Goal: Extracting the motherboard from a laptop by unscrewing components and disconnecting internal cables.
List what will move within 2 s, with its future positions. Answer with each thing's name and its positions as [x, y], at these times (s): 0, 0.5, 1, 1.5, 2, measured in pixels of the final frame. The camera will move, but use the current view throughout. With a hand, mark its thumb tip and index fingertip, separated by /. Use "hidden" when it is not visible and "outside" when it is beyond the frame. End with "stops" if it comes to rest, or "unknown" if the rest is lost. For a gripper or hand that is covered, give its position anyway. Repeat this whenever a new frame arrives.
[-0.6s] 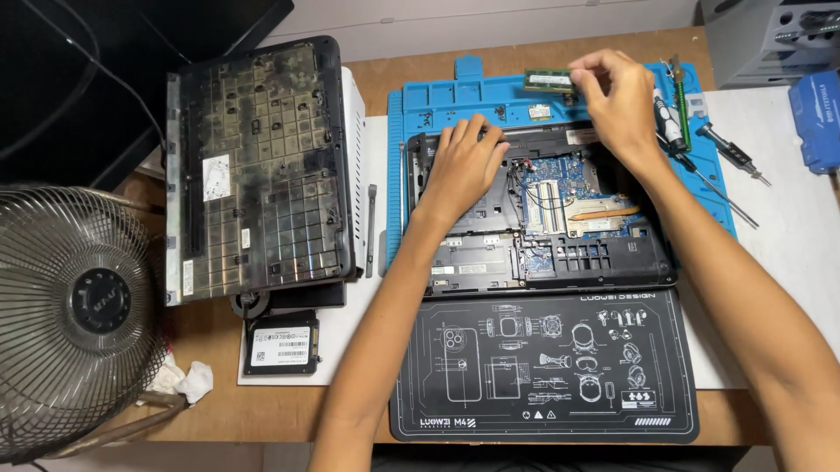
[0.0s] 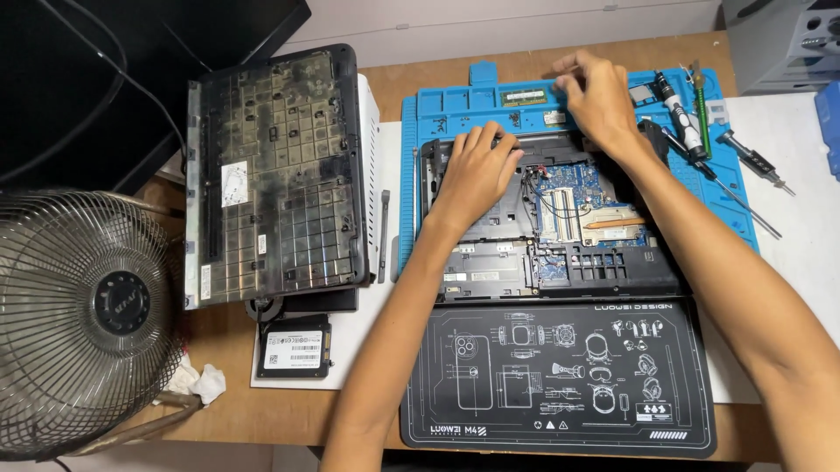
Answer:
black laptop with exposed motherboard: [554, 218] [554, 218] [554, 218] [547, 224] [553, 266]
left hand: [519, 153]/[514, 147] [517, 154]/[513, 142] [516, 149]/[509, 134] [528, 141]/[505, 143] [504, 188]/[466, 208]
right hand: [562, 77]/[554, 69] [609, 324]/[584, 318] [565, 354]/[538, 309] [555, 347]/[539, 316] [578, 353]/[585, 312]

